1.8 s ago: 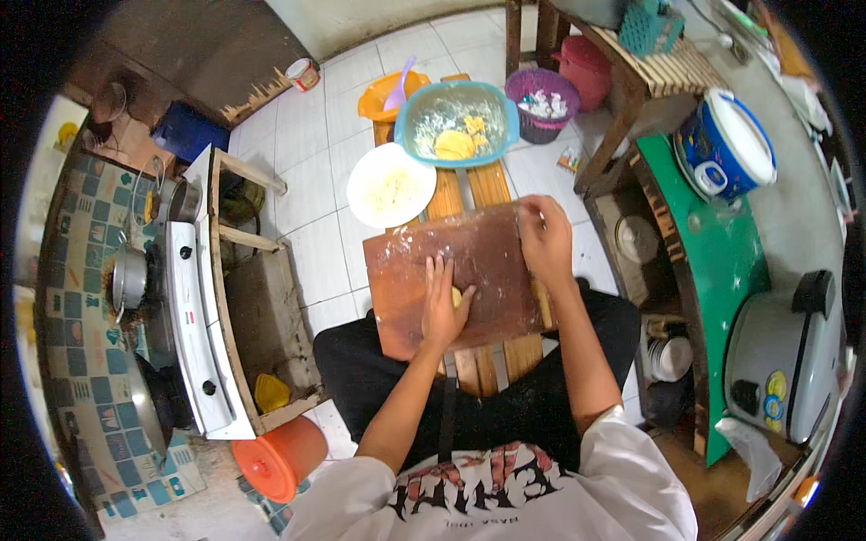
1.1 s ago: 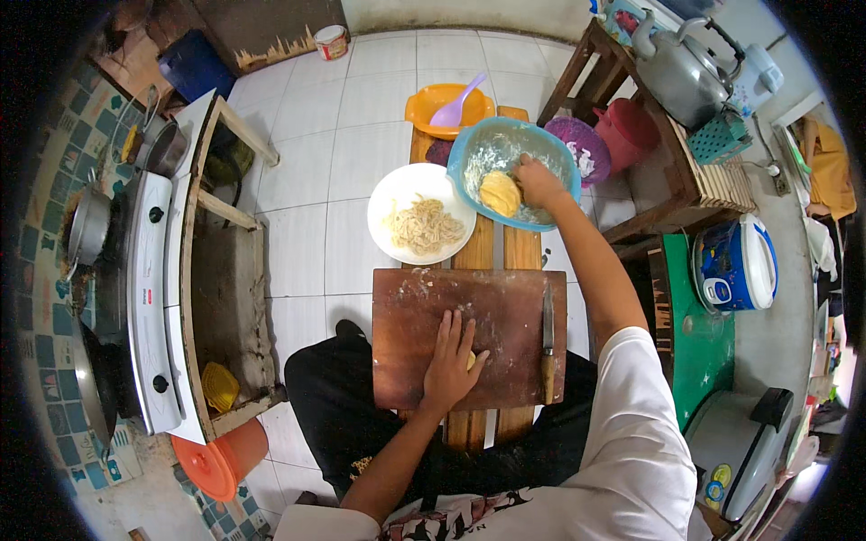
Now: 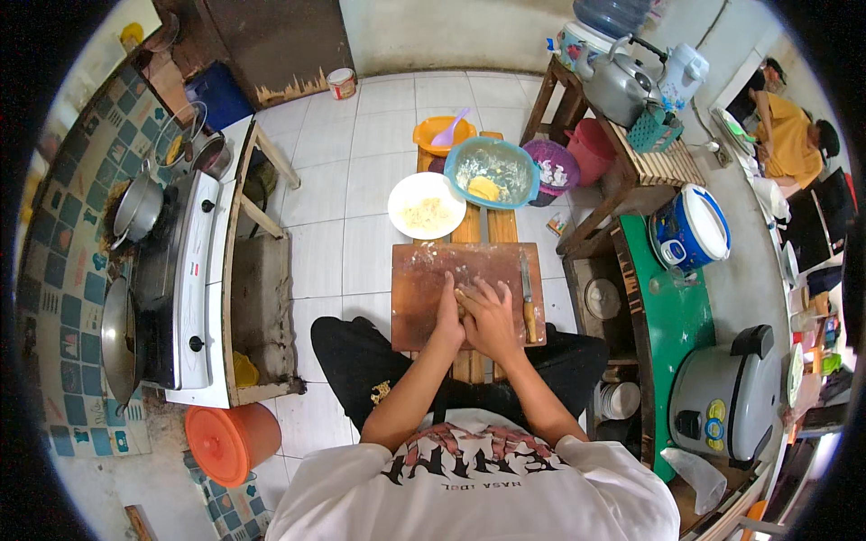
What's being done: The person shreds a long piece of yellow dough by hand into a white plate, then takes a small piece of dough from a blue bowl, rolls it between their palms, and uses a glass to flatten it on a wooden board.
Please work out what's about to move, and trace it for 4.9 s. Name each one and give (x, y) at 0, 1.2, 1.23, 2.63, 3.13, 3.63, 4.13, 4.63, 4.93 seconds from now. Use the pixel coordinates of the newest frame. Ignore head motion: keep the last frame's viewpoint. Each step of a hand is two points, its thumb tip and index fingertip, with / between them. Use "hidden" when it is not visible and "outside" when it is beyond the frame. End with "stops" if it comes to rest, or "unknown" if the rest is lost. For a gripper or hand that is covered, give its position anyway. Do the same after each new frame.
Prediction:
left hand: (443, 274)/(466, 281) (455, 260)/(479, 264) (456, 260)/(479, 268) (443, 269)/(445, 259) (447, 254)/(460, 244) (462, 275)/(473, 272) (446, 281)/(448, 279) (466, 309)/(458, 283) (462, 315)/(456, 287)
right hand: (468, 314)/(458, 293) (464, 279)/(481, 250) (466, 278)/(487, 248) (482, 280)/(481, 267) (476, 282)/(465, 254) (478, 286)/(472, 255) (521, 312)/(532, 302) (622, 300)/(630, 301) (651, 276)/(674, 286)

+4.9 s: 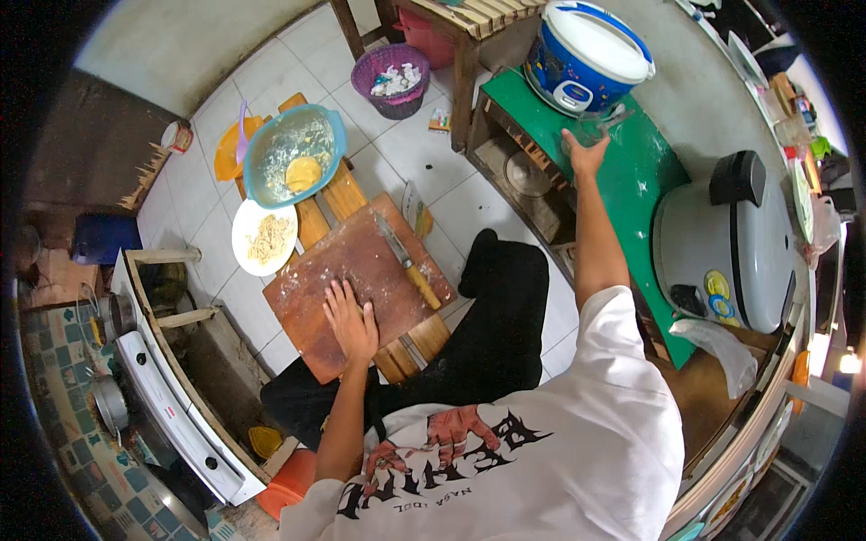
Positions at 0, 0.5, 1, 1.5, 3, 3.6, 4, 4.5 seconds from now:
small piece of yellow dough: (356, 310) (357, 313) (338, 327) hidden (351, 308) (363, 326) stops
brown wooden cutting board: (357, 285) (357, 285) (357, 285) (357, 285) (357, 285) (360, 284) (372, 271) (361, 281)
clear drinking glass: (590, 127) (526, 162) (338, 298) (314, 318) (398, 285) (413, 277) (415, 299) (422, 299)
left hand: (365, 305)/(343, 284) (367, 306)/(342, 285) (335, 282)/(346, 267) (310, 296)/(318, 275) (371, 296)/(356, 287) (283, 309)/(269, 315) (298, 317)/(301, 322) (304, 334)/(308, 341)
right hand: (563, 131)/(601, 128) (540, 150)/(523, 147) (369, 274)/(360, 255) (340, 313)/(332, 279) (392, 274)/(414, 252) (408, 279)/(431, 248) (415, 311)/(432, 276) (423, 307)/(433, 270)

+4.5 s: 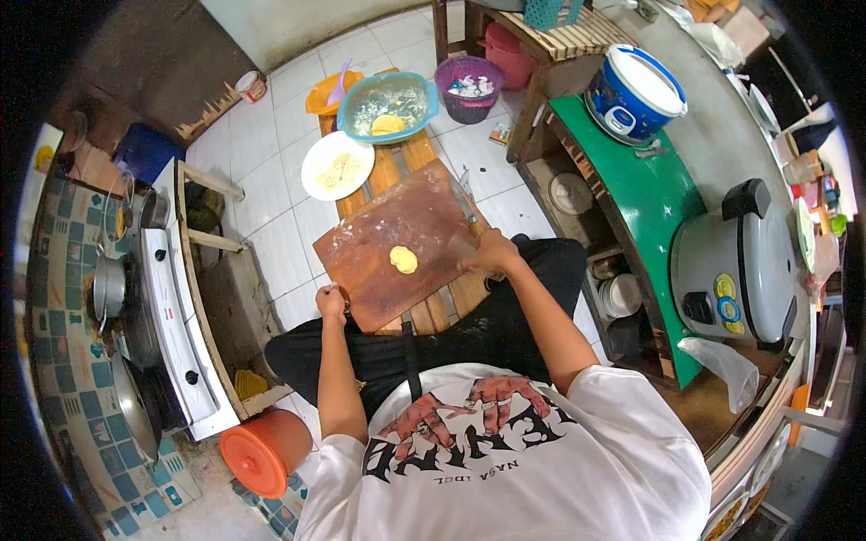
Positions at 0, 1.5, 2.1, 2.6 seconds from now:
brown wooden cutting board: (401, 246) (417, 252) (413, 255) (410, 260)
clear drinking glass: (467, 252) (548, 233) (463, 219) (434, 200)
knife with wooden handle: (468, 212) (649, 186) stops
left hand: (331, 282)/(333, 289) (351, 273)/(333, 268) (364, 302)/(347, 309) (372, 312)/(355, 316)
right hand: (461, 268)/(475, 241) (548, 216)/(543, 222) (447, 214)/(457, 217) (427, 214)/(439, 185)

